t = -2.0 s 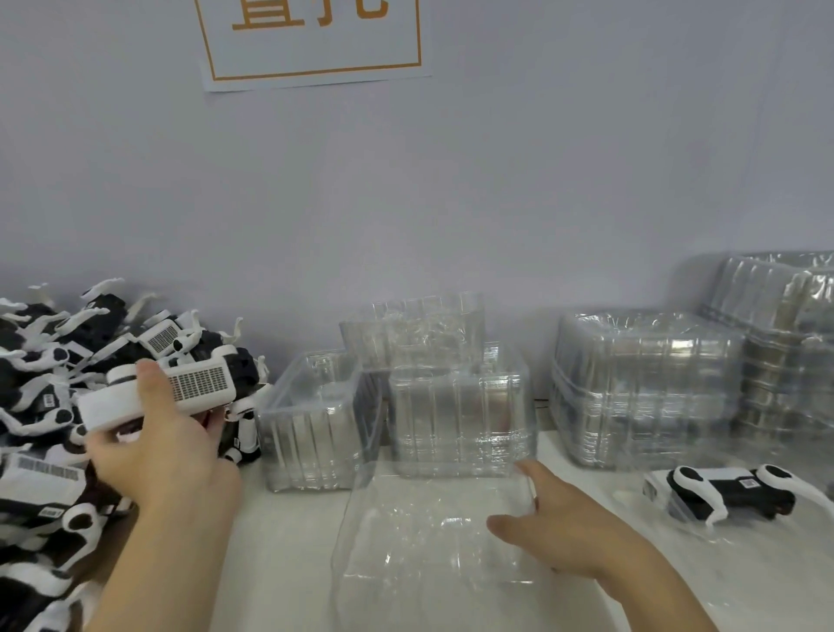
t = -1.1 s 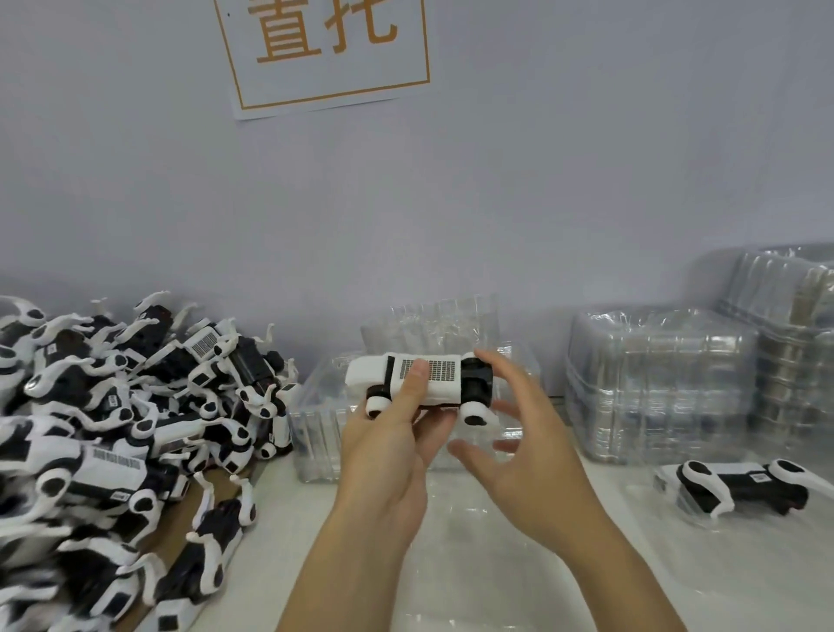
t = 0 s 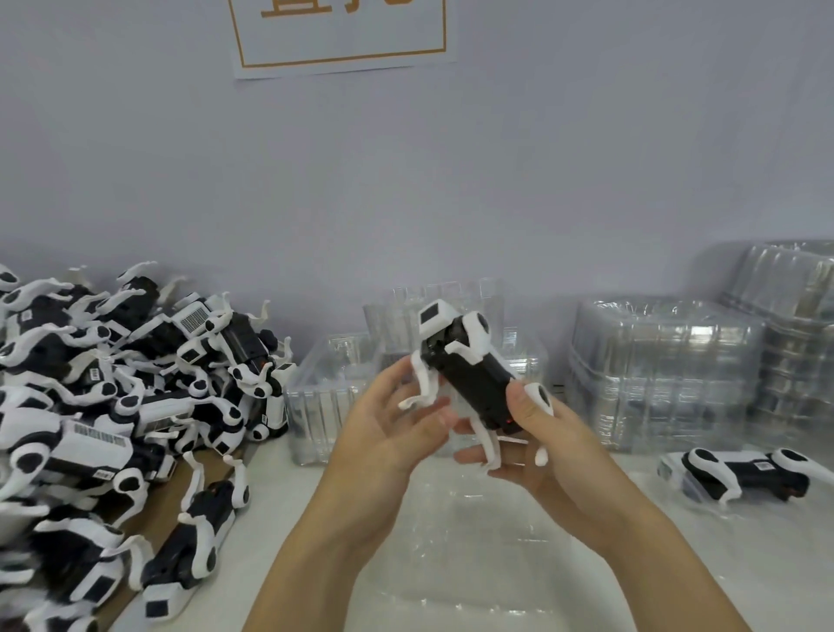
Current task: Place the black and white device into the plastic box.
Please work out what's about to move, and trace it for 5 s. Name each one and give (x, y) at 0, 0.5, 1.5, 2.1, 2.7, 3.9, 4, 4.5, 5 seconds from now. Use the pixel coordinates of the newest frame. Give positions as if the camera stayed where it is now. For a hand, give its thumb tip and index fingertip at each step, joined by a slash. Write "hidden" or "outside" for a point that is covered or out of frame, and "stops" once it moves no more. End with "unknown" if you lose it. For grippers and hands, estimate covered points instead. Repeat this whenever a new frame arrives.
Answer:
black and white robot dog toy: (476, 374) (440, 384) (454, 459) (450, 472) (454, 476) (451, 480) (450, 481) stops
left hand: (460, 417)/(437, 361) (441, 408)/(440, 376) (407, 478)/(397, 426) (400, 467)/(395, 450) (393, 454)/(404, 463) (396, 458)/(410, 450) (395, 459)/(409, 450) (401, 477)/(411, 451) (402, 480)/(414, 451)
right hand: (507, 385)/(471, 384) (446, 419)/(441, 370) (465, 473)/(450, 447) (456, 483)/(441, 454) (457, 492)/(438, 455) (470, 492)/(439, 460) (469, 493)/(438, 458) (465, 491)/(439, 449) (467, 492)/(441, 448)

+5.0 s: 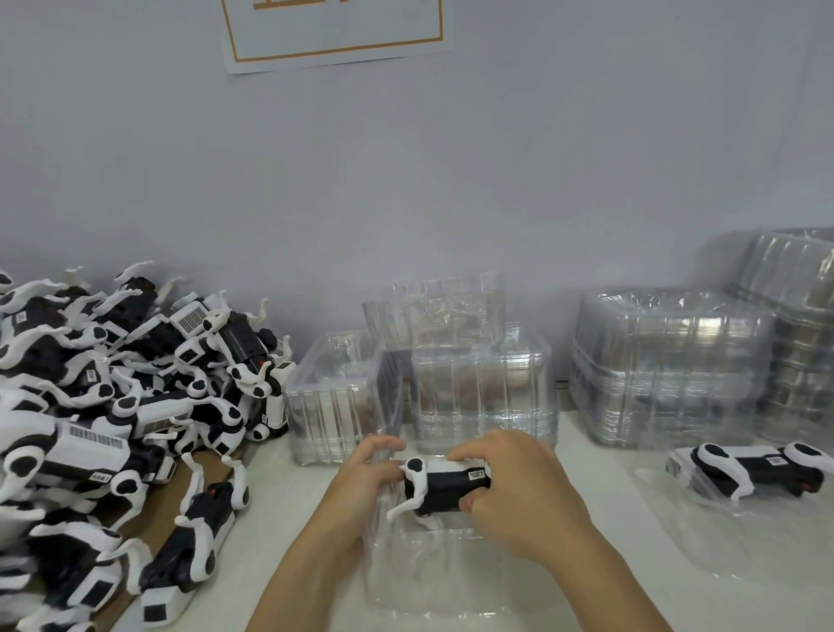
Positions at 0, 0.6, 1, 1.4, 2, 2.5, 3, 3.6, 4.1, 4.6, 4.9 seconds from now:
black and white robot dog toy: (451, 486) (448, 488) (449, 490) (429, 485) (426, 488) (443, 494) (458, 484) stops
clear plastic box: (456, 537) (455, 536) (455, 536) (459, 532) (461, 532) (460, 531) (464, 525) (465, 518) stops
left hand: (403, 479)/(415, 449) (399, 485)/(412, 448) (402, 485)/(412, 444) (396, 486)/(412, 444) (400, 485)/(414, 444) (413, 458)/(408, 442) (415, 457)/(407, 440) (418, 456)/(406, 437) (422, 452)/(406, 435) stops
right hand: (470, 491)/(442, 446) (467, 494)/(442, 450) (450, 482)/(445, 466) (386, 468)/(427, 491) (388, 482)/(420, 489) (434, 466)/(436, 436) (506, 462)/(502, 462) (503, 453)/(501, 464) (516, 462)/(508, 464) (494, 457)/(471, 465) (495, 452)/(492, 469)

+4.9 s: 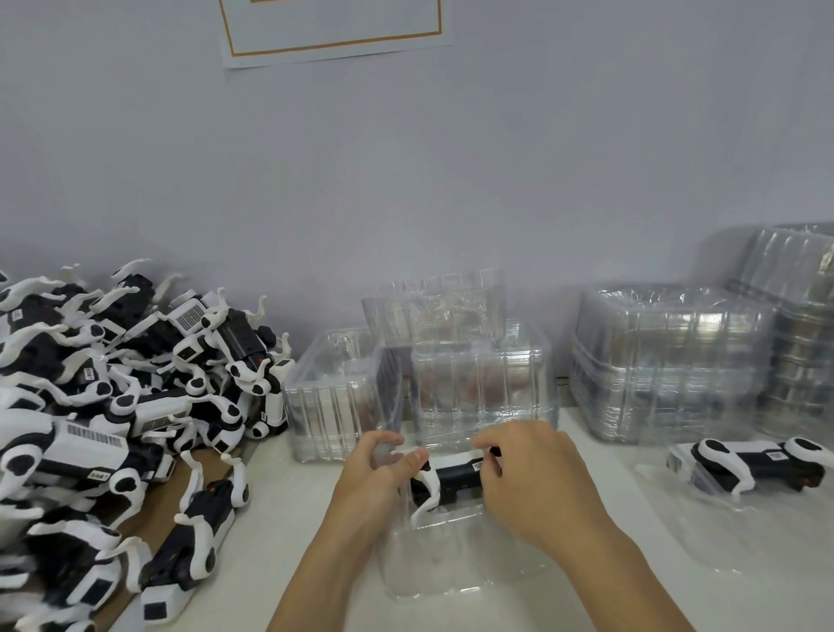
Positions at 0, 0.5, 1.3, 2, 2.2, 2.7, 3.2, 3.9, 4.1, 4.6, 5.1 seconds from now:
black and white robot dog toy: (457, 478) (450, 484) (449, 480) (459, 474) (459, 474) (441, 470) (444, 482) (457, 481) (455, 480) (455, 479) (450, 475)
left hand: (422, 445)/(407, 435) (423, 445)/(407, 435) (422, 444)/(407, 436) (412, 433)/(407, 434) (420, 440)/(410, 435) (397, 431)/(413, 437) (420, 441)/(413, 433) (428, 451)/(410, 434) (426, 451)/(411, 436) (429, 447)/(412, 435) (412, 437)/(415, 438)
right hand: (496, 449)/(493, 466) (460, 460)/(427, 452) (475, 466)/(440, 468) (504, 462)/(470, 424) (506, 458)/(472, 431) (413, 466)/(405, 463) (462, 445)/(431, 443) (504, 475)/(454, 480) (489, 482)/(433, 496) (492, 483)/(444, 490) (416, 462)/(426, 443)

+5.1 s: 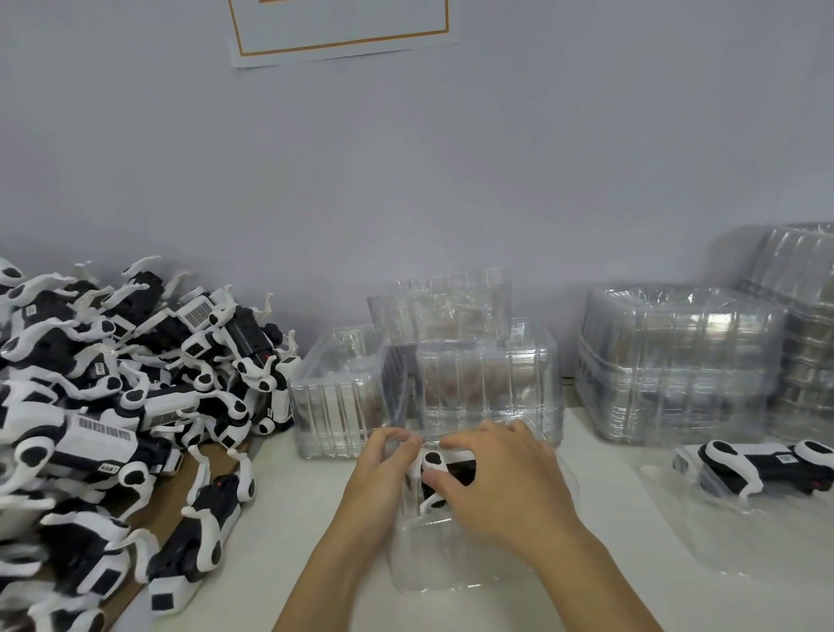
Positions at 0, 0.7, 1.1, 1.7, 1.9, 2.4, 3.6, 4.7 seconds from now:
black and white robot dog toy: (453, 473) (448, 481) (467, 478) (462, 478) (462, 476) (464, 478) (473, 419) (405, 363)
clear plastic box: (477, 511) (477, 512) (479, 511) (476, 510) (477, 510) (477, 511) (487, 444) (397, 370)
left hand: (416, 434)/(420, 435) (429, 447)/(419, 434) (430, 443)/(417, 433) (430, 442)/(416, 434) (430, 442)/(417, 434) (431, 440)/(417, 431) (499, 472)/(481, 403) (349, 360)/(397, 362)
right hand: (420, 459)/(430, 441) (440, 451)/(428, 449) (521, 468)/(474, 477) (501, 477)/(441, 482) (504, 486)/(439, 498) (509, 472)/(452, 473) (611, 384)/(585, 369) (426, 418)/(421, 387)

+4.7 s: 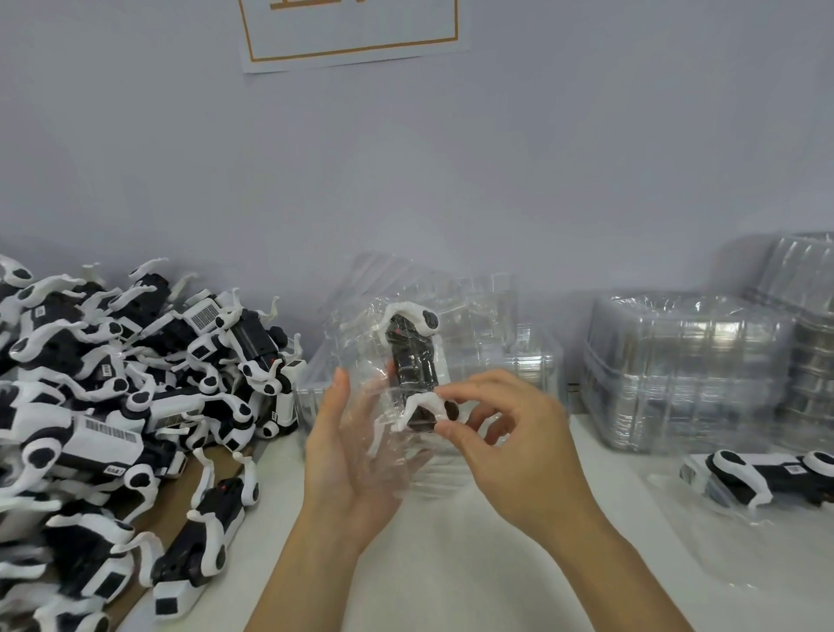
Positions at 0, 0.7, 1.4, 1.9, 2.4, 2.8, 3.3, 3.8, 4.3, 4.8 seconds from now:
black and white robot dog toy: (413, 369) (424, 370) (451, 372) (490, 391) (492, 393) (472, 385) (506, 416) (531, 399) (554, 396) (715, 374)
clear plastic box: (404, 375) (412, 376) (432, 380) (456, 399) (458, 394) (483, 387) (524, 428) (553, 415) (604, 419) (801, 395)
left hand: (357, 365)/(404, 367) (358, 367)/(404, 362) (394, 361)/(433, 364) (426, 373)/(449, 360) (441, 381)/(461, 370) (472, 376)/(467, 362) (548, 497)/(510, 390) (577, 494)/(505, 357) (491, 385)/(490, 411) (639, 354)/(645, 376)
right hand: (434, 424)/(429, 393) (440, 427)/(438, 405) (501, 363)/(494, 340) (505, 353)/(510, 328) (511, 355)/(509, 339) (560, 359)/(538, 341) (567, 352)/(572, 350) (577, 357)/(596, 340) (630, 345)/(646, 324) outside

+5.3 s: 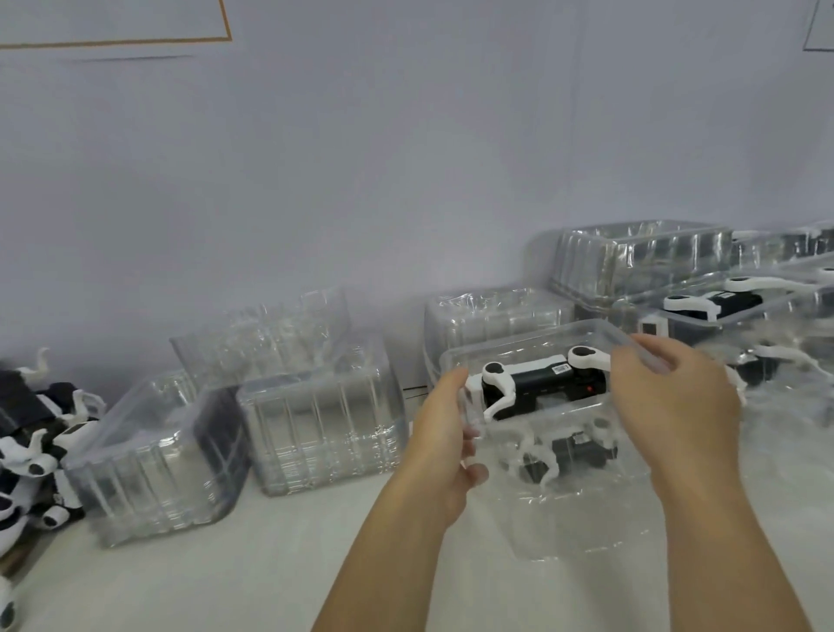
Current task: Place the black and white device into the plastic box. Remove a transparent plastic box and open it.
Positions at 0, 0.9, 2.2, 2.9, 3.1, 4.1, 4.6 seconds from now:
black and white robot dog toy: (543, 383) (539, 391) (585, 397) stops
clear plastic box: (554, 410) (535, 417) (526, 444) stops
clear plastic box: (263, 339) (263, 339) (255, 301) (202, 376) (224, 369) (85, 443) (112, 429)
clear plastic box: (263, 347) (263, 347) (259, 307) (203, 381) (225, 375) (342, 360) (334, 347)
left hand: (473, 373)/(486, 398) (515, 378)/(495, 393) (283, 315)/(296, 315) (206, 409)/(185, 409) (155, 392)/(187, 390) outside (19, 487)/(4, 484)
right hand: (628, 357)/(617, 336) (563, 373)/(539, 350) (488, 358)/(468, 331) (217, 439)/(232, 407) (237, 435)/(241, 419) (365, 385)/(388, 384) (336, 392)/(344, 363)

